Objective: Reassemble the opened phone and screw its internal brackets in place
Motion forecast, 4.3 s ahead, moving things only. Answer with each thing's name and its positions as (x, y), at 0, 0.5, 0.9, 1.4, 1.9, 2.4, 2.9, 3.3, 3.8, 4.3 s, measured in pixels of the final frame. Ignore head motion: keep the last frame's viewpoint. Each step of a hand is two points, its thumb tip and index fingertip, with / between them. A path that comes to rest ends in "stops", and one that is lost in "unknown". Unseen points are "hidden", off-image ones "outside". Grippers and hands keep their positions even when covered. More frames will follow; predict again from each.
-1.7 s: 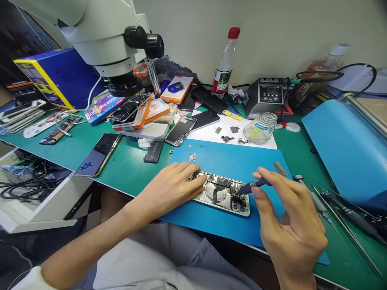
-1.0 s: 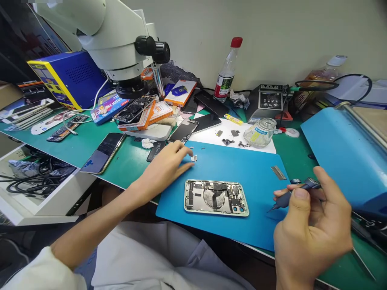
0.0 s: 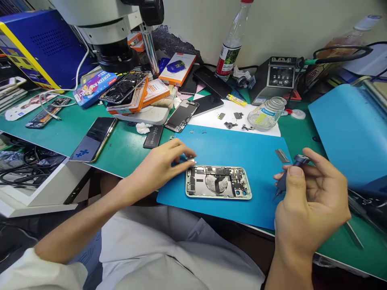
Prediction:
opened white phone: (218, 183) (218, 183) (218, 183) (218, 183) (218, 183) (218, 183) (218, 183) (213, 182) stops
gray precision screwdriver: (286, 178) (286, 178) (286, 177) (288, 177) (284, 179) (283, 179) (274, 183) hidden hidden hidden
small silver metal bracket: (193, 162) (201, 169) (201, 168) (199, 166) (200, 168) stops
left hand: (194, 162)/(197, 158) (203, 172)/(203, 167) (199, 172)/(200, 169) (199, 175)/(201, 165) (196, 171)/(199, 169) (194, 170)/(193, 177) (197, 173)/(198, 173) (194, 179)/(199, 167) stops
right hand: (290, 164)/(307, 147) (285, 165)/(306, 148) (283, 165)/(305, 147) (280, 165)/(304, 146) (275, 165)/(297, 145) (276, 165)/(296, 145) (260, 173)/(264, 164) (208, 164)/(212, 169) (206, 165)/(208, 169) (208, 166)/(209, 169)

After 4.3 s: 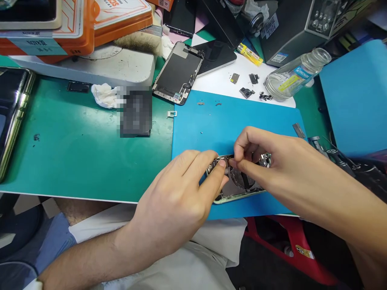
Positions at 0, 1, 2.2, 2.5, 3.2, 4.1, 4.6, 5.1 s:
opened white phone: (237, 177) (236, 178) (230, 182) (250, 184) (234, 165) (253, 156) stops
dark precision screwdriver with silver rings: hidden hidden hidden hidden hidden outside (366, 156) (349, 156)
left hand: (221, 179)/(224, 163) (218, 177)/(225, 163) (220, 180)/(227, 165) (242, 216)/(231, 167) (256, 195)/(214, 158) (217, 137)/(210, 139) (279, 137)/(251, 150) (278, 135)/(259, 150)
right hand: (236, 157)/(238, 162) (234, 157)/(238, 163) (240, 160)/(235, 165) (366, 227)/(366, 213) (363, 184)/(334, 168) outside (361, 155)/outside (345, 156)/outside

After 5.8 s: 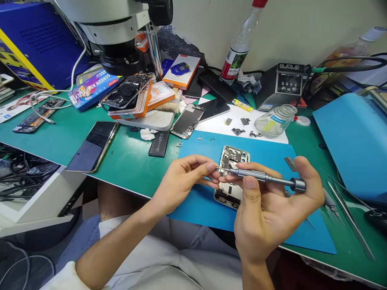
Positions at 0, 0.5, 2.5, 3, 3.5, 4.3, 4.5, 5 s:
gray precision screwdriver: (302, 210) (302, 210) (302, 210) (302, 210) (302, 210) (302, 210) (302, 210) (336, 215)
dark precision screwdriver with silver rings: (263, 177) (255, 172) hidden hidden (244, 191) (365, 207) (359, 208) (375, 210)
left hand: (220, 160)/(218, 168) (224, 169)/(221, 171) (209, 187)/(218, 181) (208, 184)/(217, 180) (209, 185)/(215, 178) (212, 168)/(210, 166) (198, 147)/(198, 147) (218, 153)/(212, 159)
right hand: (246, 173)/(294, 158) (250, 171)/(280, 153) unknown

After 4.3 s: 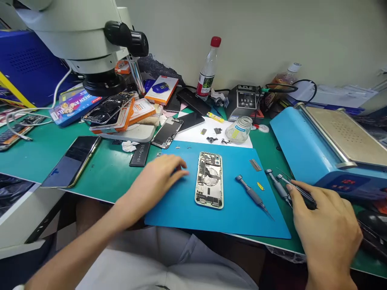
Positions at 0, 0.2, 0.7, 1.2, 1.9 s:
gray precision screwdriver: (253, 195) (253, 195) (268, 197) (230, 174) (223, 173)
left hand: (186, 172)/(185, 171) (175, 154)/(175, 154) (189, 158)/(185, 164) (186, 174)/(184, 174) (184, 174)/(186, 172)
right hand: (292, 188)/(290, 183) (292, 186)/(291, 182) (258, 195)/(259, 188) (239, 174)/(257, 153) (216, 168)/(238, 151)

